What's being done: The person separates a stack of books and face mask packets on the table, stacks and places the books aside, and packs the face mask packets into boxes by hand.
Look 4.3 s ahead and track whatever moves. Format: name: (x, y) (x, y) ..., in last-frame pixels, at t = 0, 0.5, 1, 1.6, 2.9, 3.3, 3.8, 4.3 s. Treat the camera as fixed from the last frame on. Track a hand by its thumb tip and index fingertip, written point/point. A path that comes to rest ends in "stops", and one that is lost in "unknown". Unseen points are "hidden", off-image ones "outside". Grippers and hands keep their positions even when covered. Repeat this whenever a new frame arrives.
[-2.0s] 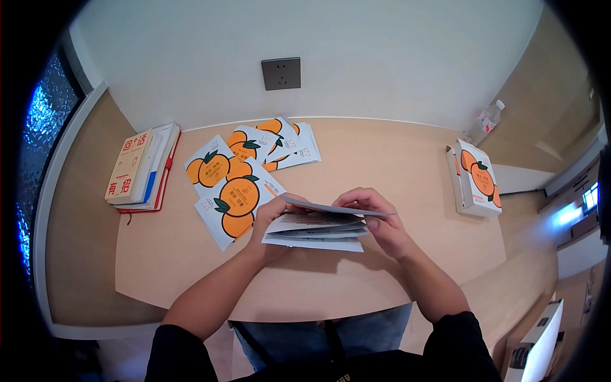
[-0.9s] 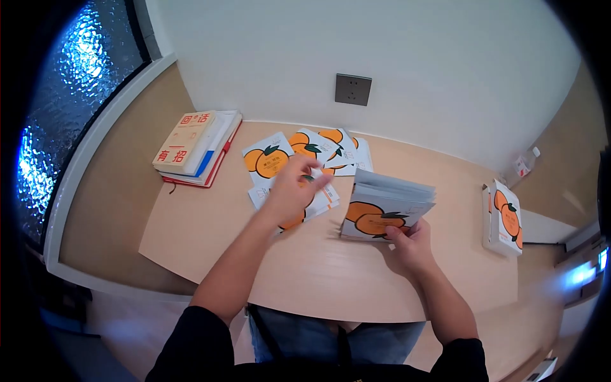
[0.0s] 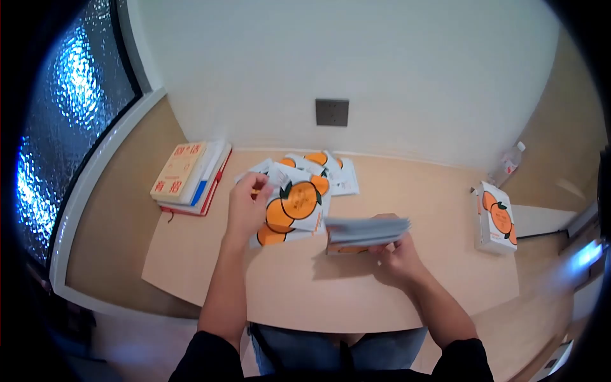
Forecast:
stack of orange-print face mask packets: (365, 233) (365, 235) (371, 217) (367, 232) (357, 226) (354, 229) (330, 227) hidden
orange-print face mask packet: (296, 199) (360, 217) hidden hidden hidden hidden hidden hidden
orange-print face mask packet: (282, 227) (282, 227) (283, 217) (300, 213) hidden hidden hidden hidden
white face mask box with orange print: (499, 216) (499, 216) (499, 216) (499, 216) (499, 216) (499, 216) (497, 209) (318, 216)
left hand: (270, 187)/(266, 182) (331, 172)/(335, 170) (263, 226)/(246, 202) (278, 197)/(274, 192) (362, 243)/(359, 230) (354, 234)/(347, 226) (329, 230)/(308, 206) (320, 276)/(326, 200)
right hand: (374, 244)/(369, 232) (377, 245)/(373, 242) (380, 238)/(390, 213) (379, 243)/(375, 238) (409, 218)/(420, 194) (470, 234)/(505, 220) (488, 227)/(516, 217) (337, 288)/(341, 204)

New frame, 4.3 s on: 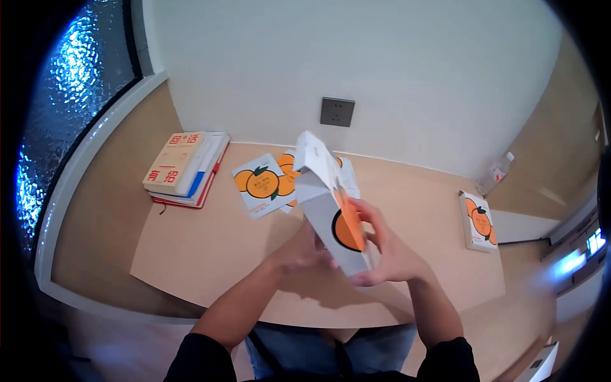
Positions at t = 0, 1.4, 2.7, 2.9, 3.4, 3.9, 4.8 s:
stack of orange-print face mask packets: hidden (332, 224) (332, 224) (332, 224) (325, 225) (373, 215) (436, 190)
white face mask box with orange print: (334, 210) (296, 216) (283, 181) (288, 180) (302, 188) (295, 185) (337, 204)
left hand: (340, 268)/(335, 196) (260, 215)/(264, 198) (274, 204)/(252, 178) (282, 208)/(263, 184) (294, 212)/(281, 193) (284, 211)/(267, 193) (320, 223)/(286, 196)
right hand: (354, 281)/(353, 199) (329, 221)/(315, 205) (355, 165)/(349, 175) (334, 214)/(363, 227) (317, 227)/(336, 212) (375, 216)/(374, 207) (443, 195)/(435, 182)

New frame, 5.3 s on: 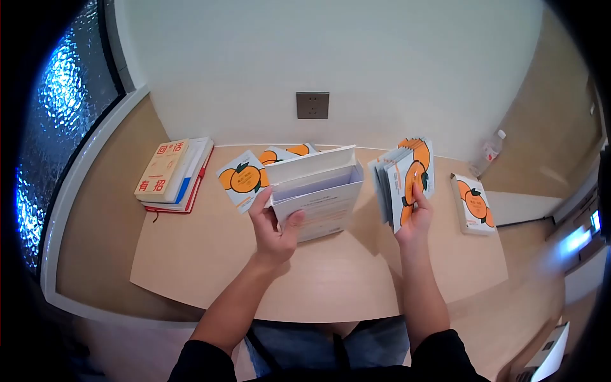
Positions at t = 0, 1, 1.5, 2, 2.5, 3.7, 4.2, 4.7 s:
stack of orange-print face mask packets: (405, 183) (411, 126) (421, 132) (406, 131) (404, 130) (407, 136) stops
white face mask box with orange print: (316, 199) (325, 195) (335, 190) (329, 181) stops
left hand: (302, 214)/(269, 190) (307, 212)/(301, 187) (323, 209)/(329, 167) (344, 198)/(333, 159) (335, 191)/(331, 164) (333, 199)/(337, 168) (326, 188)/(335, 168) (326, 190)/(335, 170)
right hand: (420, 184)/(409, 170) (414, 142)/(408, 121) (427, 137)/(414, 124) (409, 144)/(405, 120) (404, 148)/(401, 123) (427, 148)/(402, 131) stops

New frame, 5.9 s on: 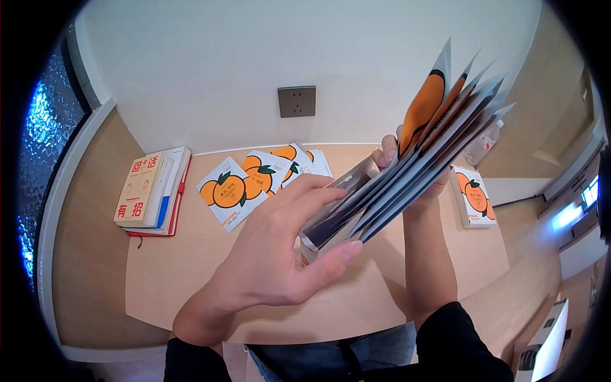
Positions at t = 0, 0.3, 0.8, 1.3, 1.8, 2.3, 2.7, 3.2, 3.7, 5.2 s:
stack of orange-print face mask packets: (425, 151) (423, 151) (407, 144) (414, 128) (414, 119) (453, 116) (482, 145) (453, 120) (404, 126) (377, 141)
white face mask box with orange print: (334, 220) (334, 220) (343, 231) (341, 232) (341, 232) (341, 232) (341, 232) (341, 232) (333, 241) (348, 241)
orange-print face mask packet: hidden hidden hidden (362, 92) (206, 63) (246, 161) (252, 172) (258, 178) stops
left hand: (354, 254)/(339, 199) (355, 256)/(340, 197) (333, 212)/(340, 192) (297, 198)/(312, 185) (130, 159)/(166, 170) (216, 166)/(213, 169) (222, 175)/(215, 180) (285, 202)/(268, 187) (322, 229)/(315, 215) (332, 240)/(321, 207)
right hand: (442, 157)/(411, 138) (440, 156)/(410, 136) (432, 166)/(409, 126) (434, 163)/(407, 111) (445, 140)/(424, 100) (475, 136)/(456, 105) (490, 148)/(480, 117) (472, 143)/(451, 105) (447, 158)/(414, 113) (400, 150)/(386, 120)

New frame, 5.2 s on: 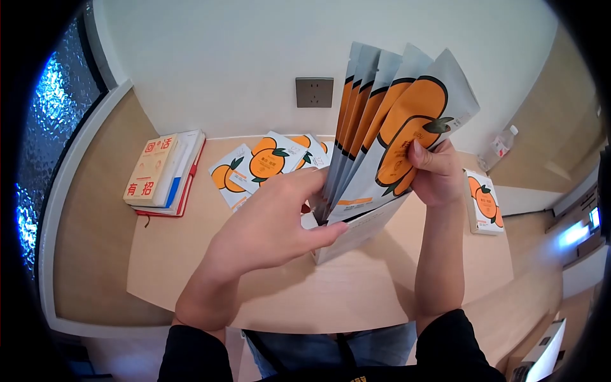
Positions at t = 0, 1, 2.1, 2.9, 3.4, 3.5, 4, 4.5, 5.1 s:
stack of orange-print face mask packets: (391, 134) (390, 153) (373, 174) (376, 193) (350, 215) (344, 214) (359, 205) (362, 217) (362, 217)
left hand: (339, 228)/(331, 195) (334, 235)/(337, 201) (349, 235)/(334, 202) (342, 240)/(340, 185) (340, 239)/(337, 197) (339, 238)/(336, 197) (330, 233)/(332, 194) (304, 230)/(325, 201) (323, 228)/(333, 208)
right hand: (413, 144)/(401, 114) (412, 171)/(410, 134) (393, 196)/(390, 150) (430, 160)/(414, 133) (384, 212)/(380, 209) (376, 217)/(373, 216) (414, 201)/(412, 183) (431, 207)/(423, 196) (401, 215)/(406, 209)

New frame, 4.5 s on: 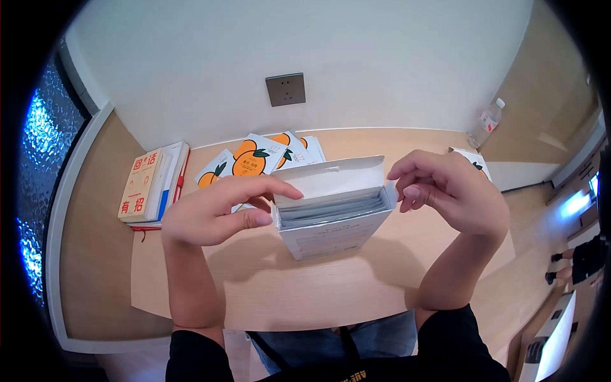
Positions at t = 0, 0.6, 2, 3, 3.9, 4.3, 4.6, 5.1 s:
white face mask box with orange print: (333, 220) (335, 222) (334, 223) (334, 224) (335, 223) (340, 228) (333, 216) (362, 197)
left hand: (273, 228)/(293, 198) (292, 225)/(302, 203) (290, 230)/(319, 203) (290, 234)/(320, 208) (291, 233)/(319, 208) (299, 237)/(323, 215) (304, 221)/(320, 195) (388, 262)/(388, 204)
right hand: (405, 192)/(395, 181) (375, 203)/(380, 197) (379, 207)/(371, 191) (379, 210)/(372, 195) (384, 201)/(375, 193) (383, 213)/(374, 196) (368, 190)/(360, 167) (358, 242)/(379, 214)

